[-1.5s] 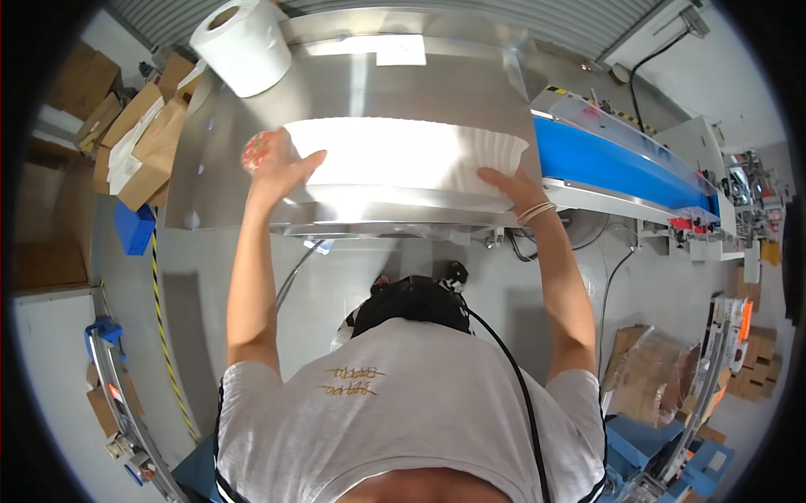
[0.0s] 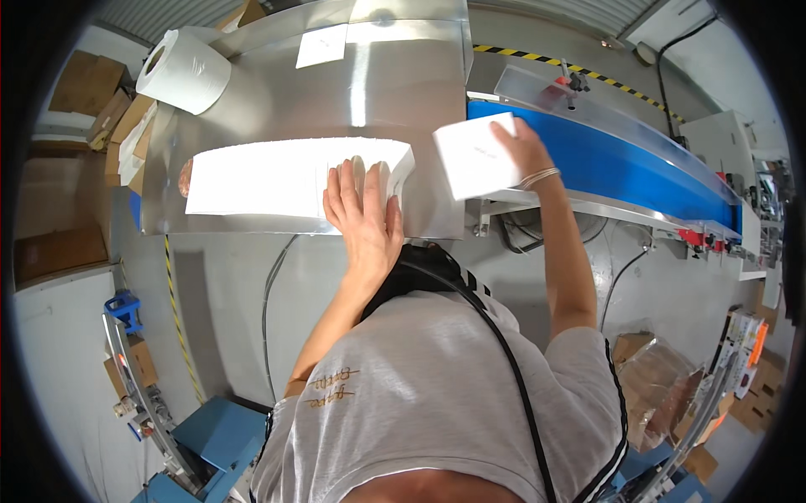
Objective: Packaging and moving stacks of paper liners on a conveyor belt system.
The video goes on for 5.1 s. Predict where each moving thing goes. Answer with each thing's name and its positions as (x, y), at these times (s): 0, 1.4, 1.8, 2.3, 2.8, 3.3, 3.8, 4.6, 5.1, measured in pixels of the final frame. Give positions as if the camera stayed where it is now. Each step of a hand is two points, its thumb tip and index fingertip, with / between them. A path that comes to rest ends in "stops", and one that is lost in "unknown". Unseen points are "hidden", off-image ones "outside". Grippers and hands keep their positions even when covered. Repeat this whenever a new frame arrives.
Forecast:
stack of white paper liners: (297, 179) (286, 176) (284, 177) (278, 177) (273, 178) (272, 176) (266, 177) stops
white paper liner bundle: (476, 156) (693, 197) (693, 197) (693, 197) hidden hidden hidden hidden hidden
white paper liner bundle: hidden (401, 169) (536, 145) (657, 181) (657, 181) (657, 181) (657, 181) hidden hidden
white paper liner bundle: hidden hidden hidden (399, 171) (560, 146) (560, 146) (560, 146) (560, 146) hidden
white paper liner bundle: hidden hidden hidden hidden (297, 162) (459, 137) (670, 189) stops
white paper liner bundle: hidden hidden hidden hidden hidden hidden (262, 172) (637, 163) (637, 163)
white paper liner bundle: hidden hidden hidden hidden hidden hidden hidden (330, 160) (445, 146)
left hand: (391, 201)/(383, 170) (378, 201)/(373, 174) (365, 201)/(363, 175) (364, 198)/(352, 171) (354, 202)/(355, 178) (345, 198)/(338, 175) (344, 200)/(346, 179) (339, 197)/(338, 177) (329, 195)/(317, 170)
right hand: (491, 129)/(499, 135) (414, 177)/(406, 153) (552, 135)/(568, 133) (414, 160)/(413, 138) (471, 145)/(475, 116) (498, 122)/(505, 126) (386, 167)/(376, 137) (474, 137)/(483, 109) (472, 129)/(478, 132)

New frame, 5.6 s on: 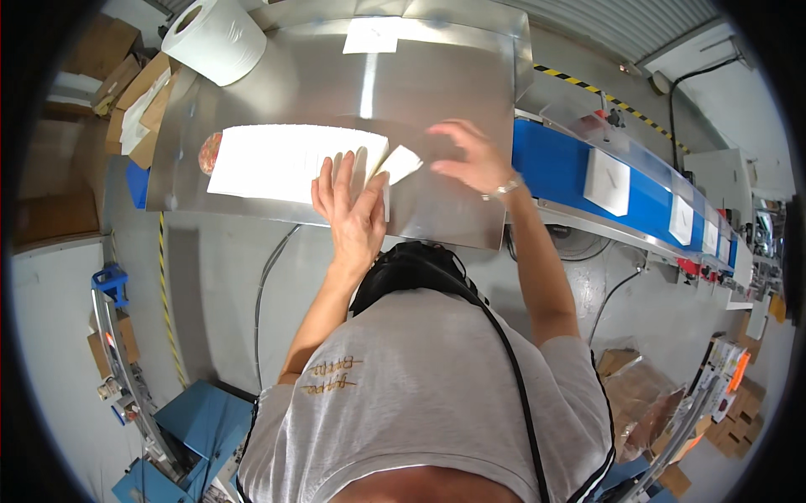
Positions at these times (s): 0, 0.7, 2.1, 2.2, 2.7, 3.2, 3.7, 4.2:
stack of white paper liners: (297, 163) (301, 162) (292, 160) (287, 160) (288, 163) (281, 160) (281, 161) (274, 159)
white paper liner bundle: (401, 163) (551, 157) (715, 247) (715, 247) hidden hidden hidden hidden
white paper liner bundle: hidden hidden (560, 166) (678, 234) stops
white paper liner bundle: hidden hidden hidden (364, 155) (463, 156) (589, 173) stops
white paper liner bundle: hidden hidden hidden hidden hidden (355, 159) (495, 155) (600, 181)
left hand: (376, 197)/(380, 174) (364, 192)/(365, 168) (355, 189)/(355, 166) (354, 191)/(358, 171) (344, 186)/(337, 160) (343, 188)/(349, 168) (330, 184)/(327, 161) (335, 185)/(339, 165)
right hand: (444, 165)/(439, 133) (546, 148)/(567, 135) (581, 160)/(603, 157) (524, 149)/(540, 127) (480, 143)/(486, 135) (442, 155)/(444, 124) (516, 145)/(520, 143) (400, 162)/(390, 129)

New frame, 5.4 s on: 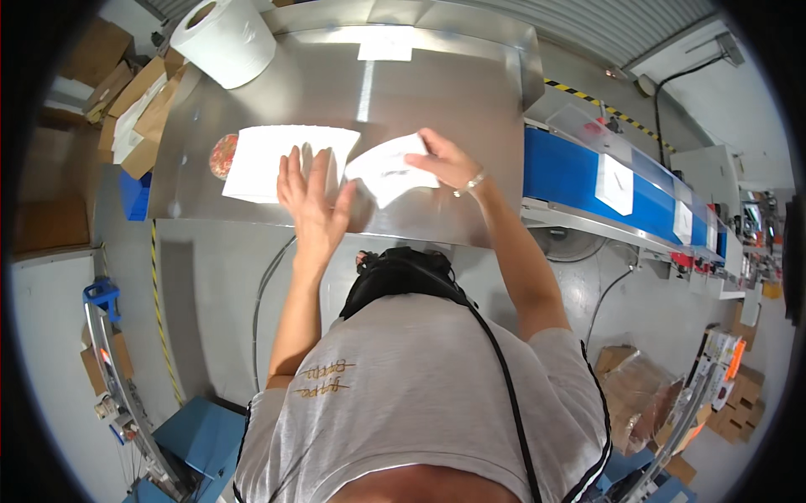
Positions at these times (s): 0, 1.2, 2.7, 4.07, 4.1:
stack of white paper liners: (290, 162) (283, 163) (273, 160) stops
white paper liner bundle: (393, 170) (675, 213) hidden hidden hidden
white paper liner bundle: hidden (466, 152) (670, 212) hidden hidden
white paper liner bundle: hidden hidden (337, 154) (631, 193) (631, 193)
left hand: (348, 184)/(331, 155) (321, 183)/(315, 159) (313, 184)/(317, 165) (302, 182)/(305, 164) (302, 183)/(305, 164)
right hand: (411, 159)/(409, 143) (488, 139)/(494, 139) (458, 146)/(464, 125) (430, 154)/(432, 128) (408, 158)/(408, 132)

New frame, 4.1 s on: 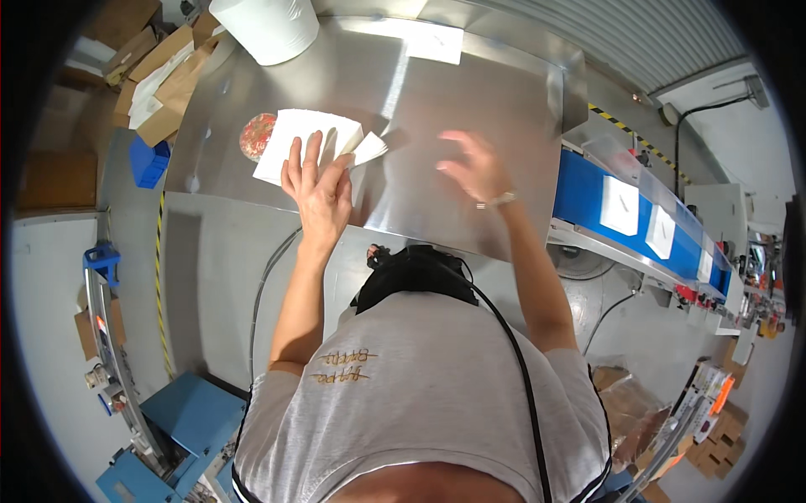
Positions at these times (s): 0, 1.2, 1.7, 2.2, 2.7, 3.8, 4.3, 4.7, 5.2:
stack of white paper liners: (310, 146) (298, 145) (306, 148) (293, 142) (308, 143) (298, 131) (484, 185) (519, 198) (514, 195)
white paper liner bundle: (370, 148) (659, 234) (659, 234) (659, 234) (659, 234) (659, 234) hidden hidden hidden
white paper liner bundle: hidden (330, 153) (490, 163) (714, 275) (714, 275) (714, 275) (714, 275) hidden hidden
white paper liner bundle: hidden hidden hidden (317, 146) (438, 160) (720, 277) stops
white paper liner bundle: hidden hidden hidden hidden hidden (352, 150) (572, 193) (630, 210) (685, 249)
left hand: (341, 175)/(347, 156) (330, 175)/(338, 155) (313, 161)/(316, 140) (324, 166)/(330, 149) (306, 164)/(302, 139) (310, 163)/(279, 125) (431, 194)/(436, 164) (469, 212)/(478, 186) (469, 215)/(485, 198)
right hand: (451, 164)/(454, 137) (399, 159)/(400, 133) (508, 152)/(510, 147) (479, 152)/(484, 127) (440, 142)/(440, 139) (379, 147)/(382, 132) (575, 185)/(576, 181) (627, 202)/(644, 202) (508, 208)/(513, 177)

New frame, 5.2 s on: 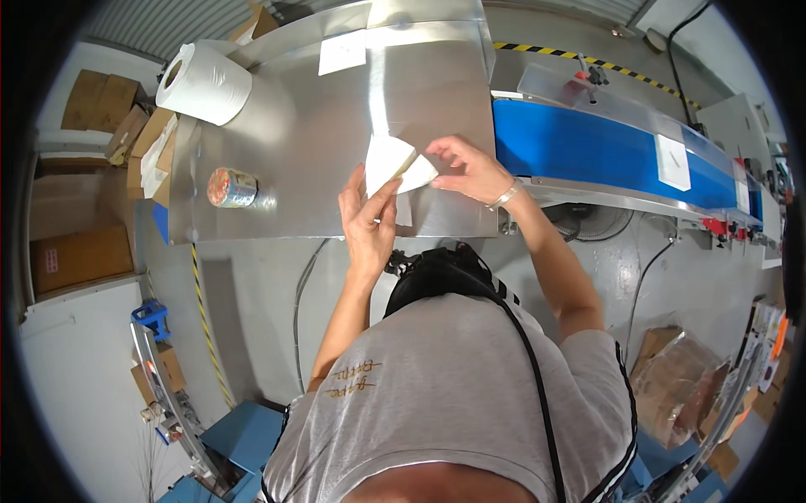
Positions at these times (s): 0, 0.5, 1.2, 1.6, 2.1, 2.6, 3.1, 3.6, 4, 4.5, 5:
stack of white paper liners: (388, 169) (381, 173) (356, 166) (405, 162) (586, 207) (640, 198) (655, 160) (758, 259) (758, 259) (758, 259) hidden
white paper liner bundle: (418, 172) (554, 143) (672, 169) (672, 169) (672, 169) (672, 169) hidden hidden hidden hidden hidden
white paper liner bundle: hidden hidden (393, 170) (562, 140) (665, 162) (665, 162) (665, 162) (665, 162) hidden hidden hidden
left hand: (392, 201)/(397, 180) (378, 196)/(377, 172) (378, 191)/(366, 165) (363, 184)/(360, 169) (453, 189)/(458, 173) (457, 179)/(455, 159) (421, 191)/(421, 181) (416, 176)/(419, 177) (435, 179)/(436, 179) (464, 186)/(463, 183) (476, 172)/(478, 166)
right hand: (437, 182)/(433, 149) (566, 132)/(571, 137) (419, 172)/(408, 143) (573, 126)/(578, 127) (541, 140)/(520, 131) (553, 151)/(547, 149) (658, 145)/(667, 146) (624, 170)/(635, 164) (498, 277)/(498, 277) (433, 320)/(434, 319) (405, 335)/(406, 332)

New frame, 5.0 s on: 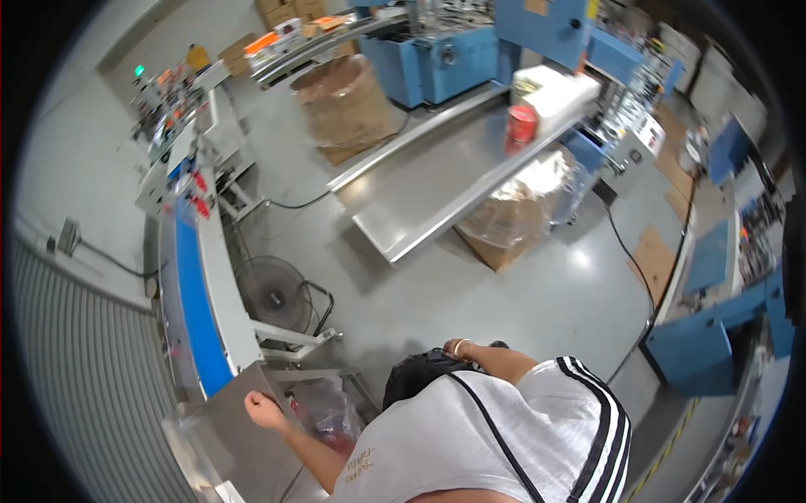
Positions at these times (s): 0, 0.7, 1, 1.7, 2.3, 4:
red canister: (520, 128) (520, 128) (520, 128) (501, 136) (512, 122) (466, 131)
gold-topped canister: (525, 87) (525, 87) (525, 87) (525, 87) (525, 87) (506, 95)
left hand: (255, 393)/(253, 393) (450, 319)/(434, 306) (485, 250)/(480, 235) (488, 150)/(482, 144) (510, 148)/(496, 122) (533, 150)/(515, 141)
right hand: (447, 358)/(448, 357) (553, 358)/(551, 356) (546, 361)/(544, 363) (561, 303)/(559, 307) (523, 132)/(519, 121) (506, 105)/(503, 104)

